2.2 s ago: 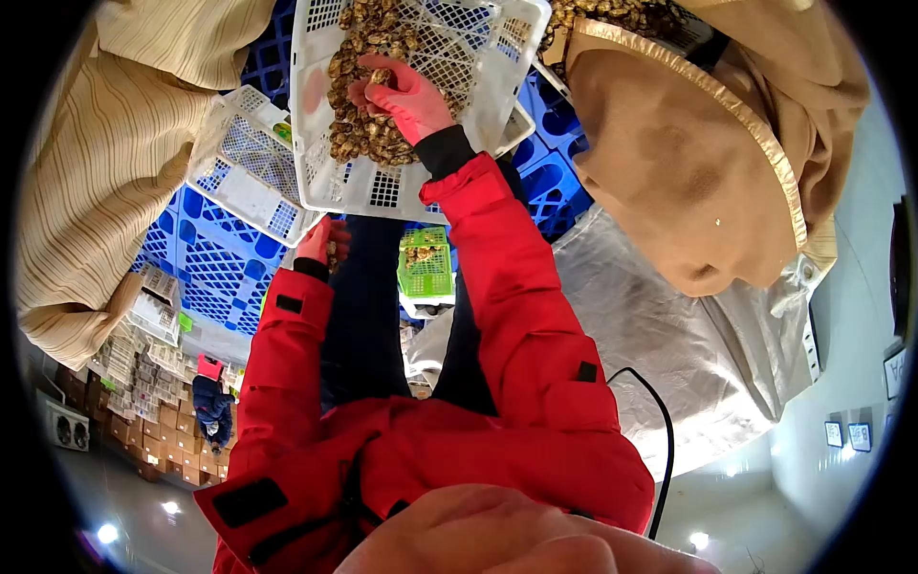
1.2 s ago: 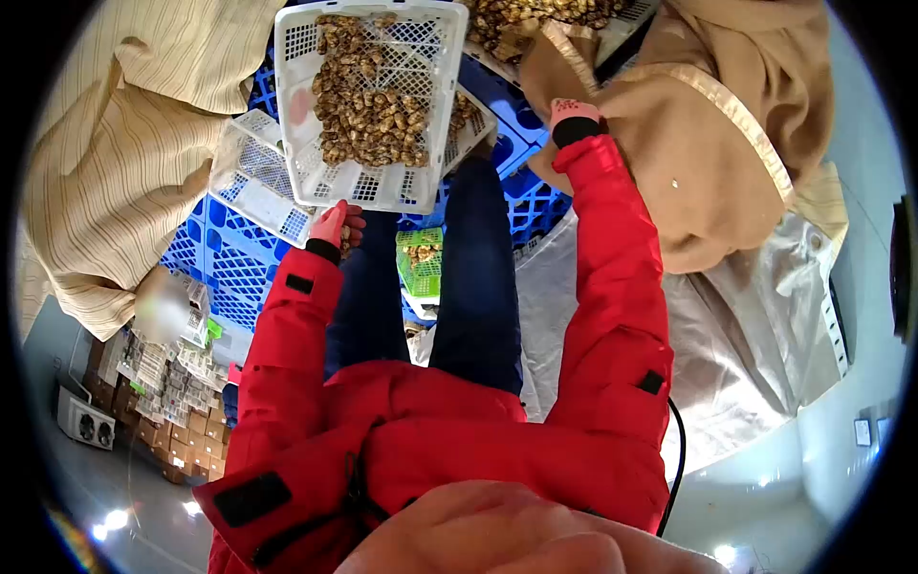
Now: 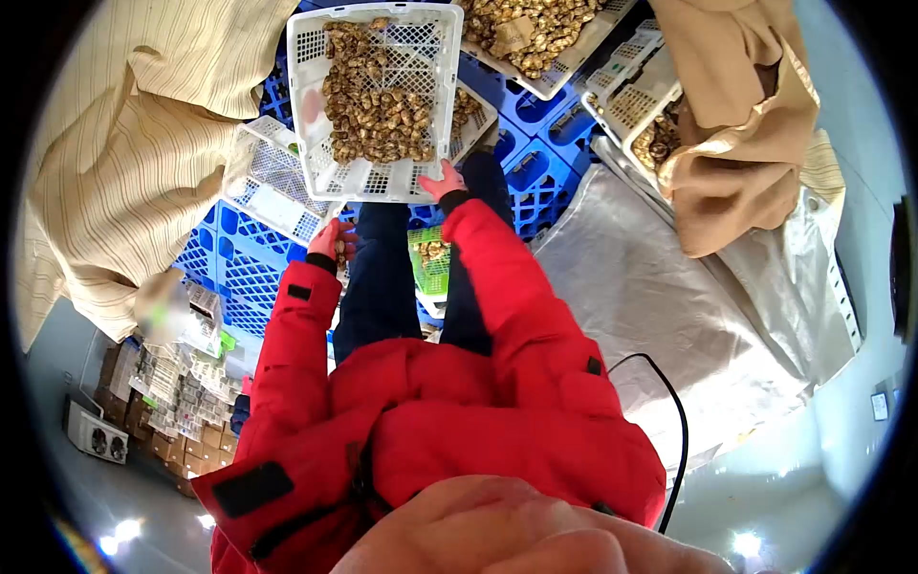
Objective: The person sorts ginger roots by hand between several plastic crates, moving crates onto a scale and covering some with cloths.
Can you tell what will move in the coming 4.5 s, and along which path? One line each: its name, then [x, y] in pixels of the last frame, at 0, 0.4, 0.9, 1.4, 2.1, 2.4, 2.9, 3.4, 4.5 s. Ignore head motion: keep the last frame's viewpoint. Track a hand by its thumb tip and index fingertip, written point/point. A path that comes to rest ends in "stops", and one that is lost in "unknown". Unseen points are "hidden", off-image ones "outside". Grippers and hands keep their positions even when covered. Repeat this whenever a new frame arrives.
white plastic crate: [373, 100] [377, 101] [377, 101] [377, 101] [378, 100] [376, 99] [419, 81] [507, 60] [511, 68]
brown blanket with satin trim: [734, 129] [734, 129] [761, 69] [721, 18] [739, 154] stops
pile of ginger roots: [370, 103] [370, 103] [370, 103] [370, 103] [372, 102] [374, 104] [374, 81] [483, 32] [494, 47]
handful of ginger roots: [341, 250] [334, 257] [375, 254] [378, 251] [340, 276] [330, 270] [314, 260] [369, 238] [368, 244]
left hand: [335, 217]/[350, 227] [328, 227]/[342, 236] [368, 222]/[382, 232] [369, 213]/[385, 222] [331, 245]/[347, 252] [321, 241]/[335, 249] [311, 228]/[324, 237] [372, 198]/[379, 211] [367, 208]/[376, 222]
right hand: [426, 178]/[450, 158] [527, 62]/[531, 58] outside outside [428, 146]/[456, 123] [431, 154]/[442, 147] [510, 156]/[502, 149] [560, 108]/[544, 104] [574, 125]/[555, 119]

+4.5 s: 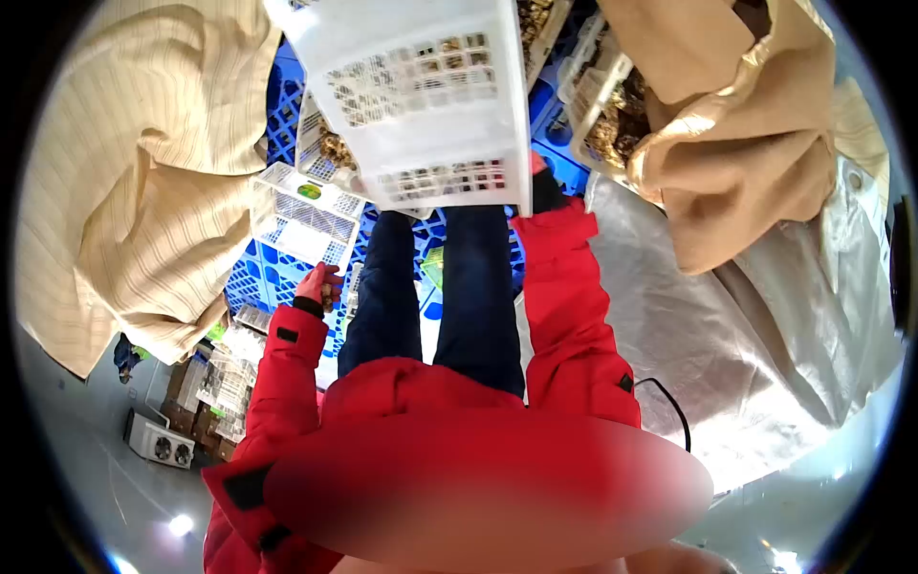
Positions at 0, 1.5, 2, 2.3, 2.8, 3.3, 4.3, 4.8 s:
white plastic crate: [419, 100] [352, 114] [367, 107] [348, 127] [283, 253] [299, 227] [285, 320] [251, 395]
pile of ginger roots: [409, 79] hidden [311, 173] [311, 173] [311, 173] [311, 173] [311, 173] hidden
handful of ginger roots: [328, 293] [318, 309] [320, 322] [325, 337] [337, 372] [363, 371] hidden hidden
left hand: [322, 263]/[337, 271] [304, 282]/[322, 287] [304, 299]/[322, 301] [306, 316]/[323, 316] [323, 361]/[333, 358] [353, 362]/[362, 357] [347, 395]/[351, 389] [313, 410]/[311, 402]
right hand: [495, 144]/[475, 144] [408, 149]/[399, 148] [394, 162]/[392, 165] [377, 198]/[387, 186] [281, 262]/[282, 250] [299, 248]/[300, 236] [270, 347]/[274, 344] [231, 421]/[235, 421]

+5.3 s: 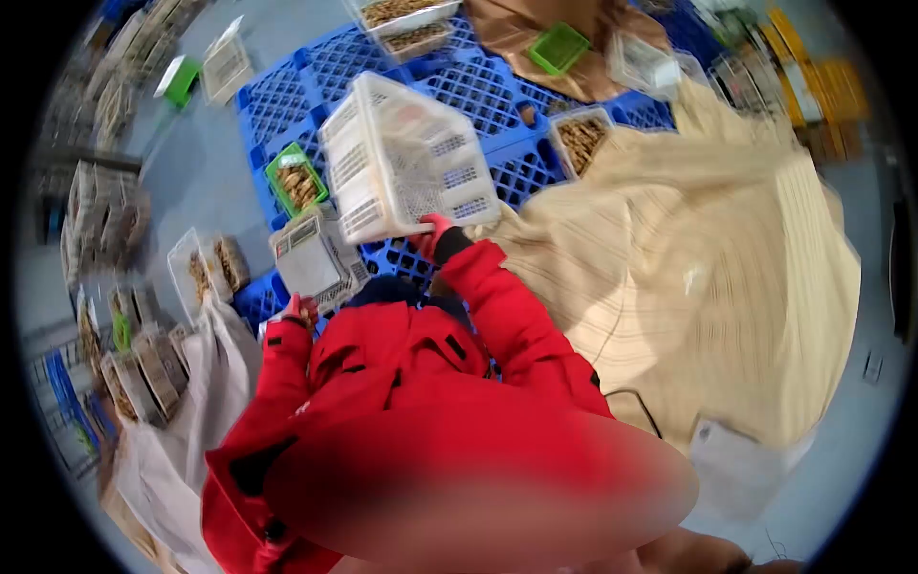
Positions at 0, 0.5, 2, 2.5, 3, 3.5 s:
white plastic crate: [409, 158] [410, 120] [273, 84] [261, 89] stops
handful of ginger roots: hidden hidden hidden [224, 114] outside outside
left hand: [294, 293]/[310, 298] [299, 222]/[314, 225] [256, 173]/[272, 170] [213, 111]/[226, 112] outside outside
right hand: [421, 218]/[410, 229] [419, 130]/[409, 141] [265, 61]/[271, 64] outside outside outside

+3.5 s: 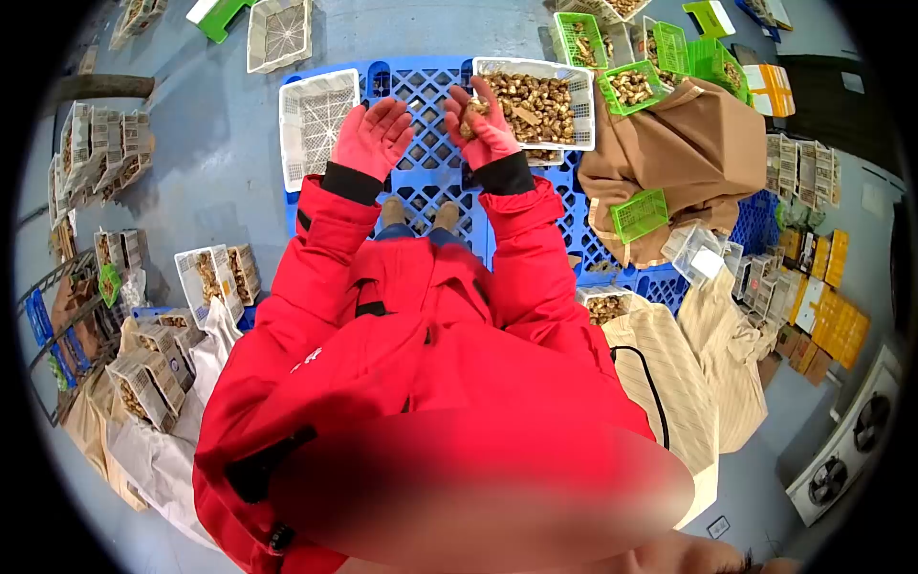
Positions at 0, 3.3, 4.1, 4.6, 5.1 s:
cream striped cloth: [601, 442] [601, 442] [540, 446] [549, 440] [638, 435]

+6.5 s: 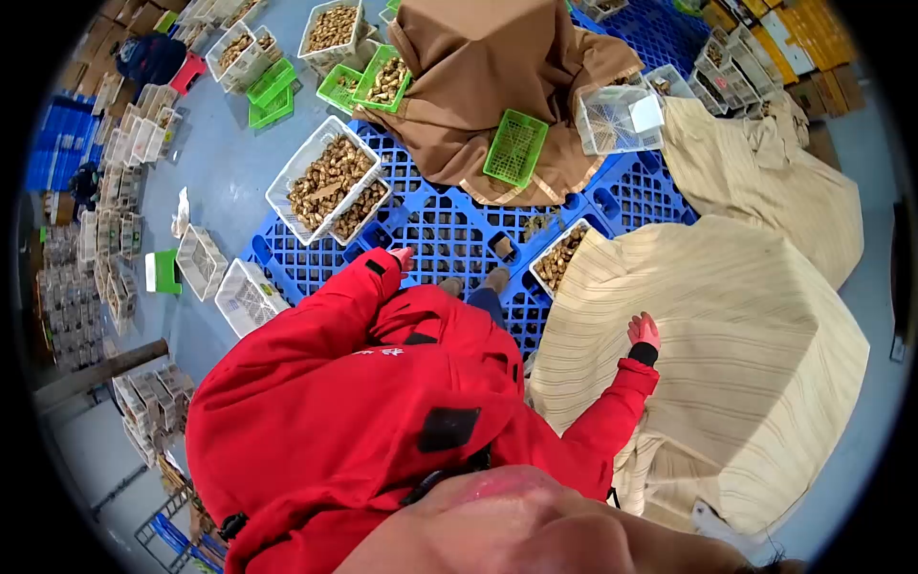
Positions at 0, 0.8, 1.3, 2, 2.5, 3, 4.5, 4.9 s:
left hand: [411, 248]/[413, 252] [450, 230]/[447, 219] [479, 216]/[474, 224] [518, 250]/[515, 261] stops
right hand: [646, 314]/[642, 310] [612, 319]/[610, 319] [593, 287]/[591, 284] [565, 243]/[568, 244] [588, 267]/[594, 263] [571, 258]/[574, 254] [589, 279]/[592, 278] [590, 261]/[593, 256]

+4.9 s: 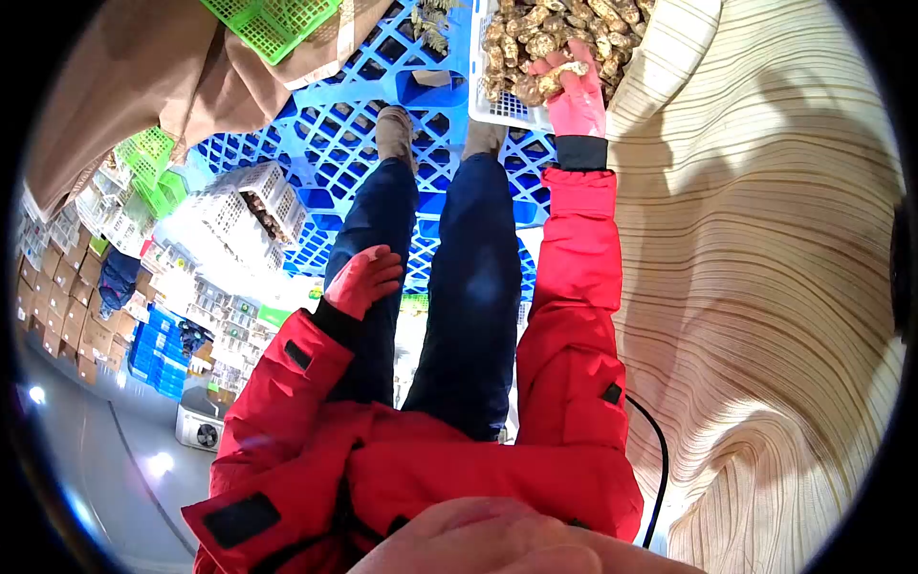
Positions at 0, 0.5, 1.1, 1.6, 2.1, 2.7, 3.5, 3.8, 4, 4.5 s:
left hand: [364, 256]/[384, 249] [343, 275]/[366, 256] [136, 495]/[137, 505] [161, 541]/[150, 539] [221, 470]/[214, 469] [280, 439]/[272, 434] [263, 438]/[258, 432] [256, 439]/[252, 432] [249, 438]/[246, 431] [216, 415]/[213, 407]
right hand: [569, 77]/[574, 48] [557, 79]/[558, 71] [121, 500]/[111, 463] [149, 531]/[143, 507] [207, 480]/[217, 473] [267, 436]/[277, 438] [259, 434]/[266, 436] [251, 441]/[255, 439] [247, 436]/[252, 436] [214, 415]/[219, 418]

